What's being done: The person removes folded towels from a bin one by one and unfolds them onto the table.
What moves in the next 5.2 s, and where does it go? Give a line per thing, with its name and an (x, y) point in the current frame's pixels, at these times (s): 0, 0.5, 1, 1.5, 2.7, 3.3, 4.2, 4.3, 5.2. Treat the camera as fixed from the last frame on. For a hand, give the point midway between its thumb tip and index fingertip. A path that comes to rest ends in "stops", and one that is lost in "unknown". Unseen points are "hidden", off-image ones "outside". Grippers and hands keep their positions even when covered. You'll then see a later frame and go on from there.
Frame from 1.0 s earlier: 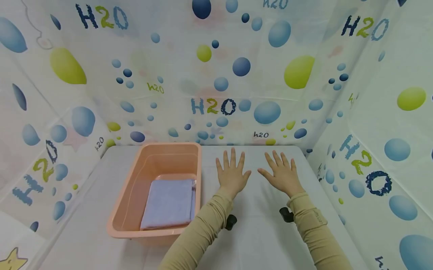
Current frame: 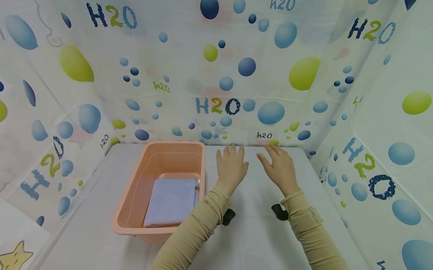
peach plastic bin: (166, 188) (166, 188) (166, 188) (166, 188) (166, 188) (166, 188) (169, 191) (169, 192) (175, 194)
left hand: (239, 156) (231, 150) (213, 141) (189, 136) (152, 152) (145, 154) (147, 153) stops
right hand: (257, 151) (247, 146) (229, 136) (207, 131) (175, 131) unknown

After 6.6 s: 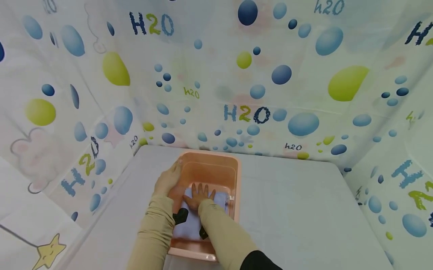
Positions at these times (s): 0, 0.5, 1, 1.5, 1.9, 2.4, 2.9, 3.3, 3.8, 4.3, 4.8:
light blue folded towel: (197, 215) (197, 215) (197, 215) (201, 218) (203, 218) (205, 216) (209, 212) (211, 209) (213, 206) (217, 197) (220, 191)
right hand: (183, 189) (179, 193) (180, 196) (179, 195) (179, 193) (179, 193) (180, 187) (181, 186) (180, 181) (181, 172) (185, 164)

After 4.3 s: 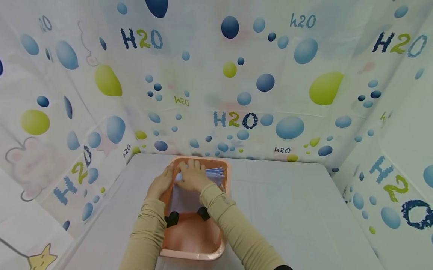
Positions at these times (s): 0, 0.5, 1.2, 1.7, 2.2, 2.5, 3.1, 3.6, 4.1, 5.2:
light blue folded towel: (196, 191) (196, 184) (200, 174) (201, 165) (203, 159) (205, 156) (214, 154) (217, 156) (224, 158) (228, 160)
left hand: (167, 164) (167, 164) (166, 163) (167, 165) (166, 176) (168, 167) (167, 149) (196, 168) (206, 174) (206, 166)
right hand: (172, 176) (175, 168) (185, 156) (188, 147) (191, 139) (195, 135) (208, 128) (216, 129) (227, 137) (238, 144)

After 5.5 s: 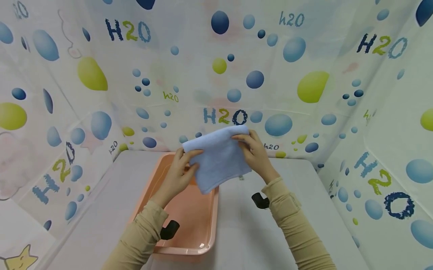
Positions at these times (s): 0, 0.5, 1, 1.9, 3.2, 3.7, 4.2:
light blue folded towel: (219, 157) (222, 162) (229, 166) (249, 167) (272, 180) (270, 186) (265, 192)
left hand: (196, 158) (195, 154) (203, 158) (225, 161) (254, 166) (251, 173) (246, 180)
right hand: (231, 140) (233, 146) (241, 153) (261, 162) (280, 174) (276, 181) (270, 188)

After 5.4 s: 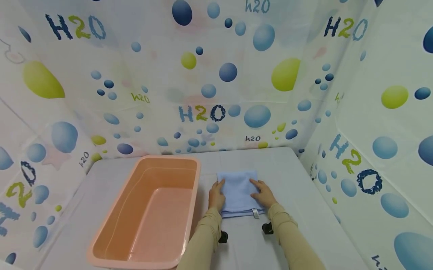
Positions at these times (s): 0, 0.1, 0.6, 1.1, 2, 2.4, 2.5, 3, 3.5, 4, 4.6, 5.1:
left hand: (217, 186) (217, 186) (217, 186) (216, 188) (221, 205) (231, 214) (232, 216) (236, 217) (229, 213) (226, 200) (224, 198) (228, 204)
right hand: (246, 187) (245, 187) (245, 187) (246, 189) (242, 189) (242, 188) (242, 188) (245, 190) (253, 194) (258, 208) (255, 212) (248, 204)

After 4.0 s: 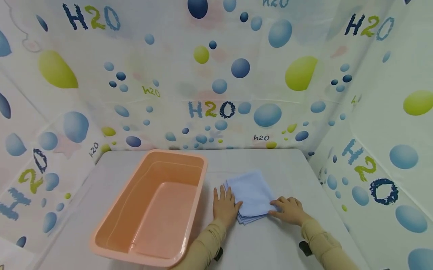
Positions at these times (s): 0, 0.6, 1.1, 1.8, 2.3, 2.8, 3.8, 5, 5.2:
light blue folded towel: (250, 196) (250, 195) (249, 195) (249, 195) (249, 195) (249, 196) (250, 196) (258, 197) (261, 197)
left hand: (232, 198) (230, 196) (234, 202) (232, 206) (228, 208) stops
right hand: (264, 208) (261, 212) (254, 204) (244, 195) (222, 191) (224, 191) (235, 192) (276, 194) (279, 194)

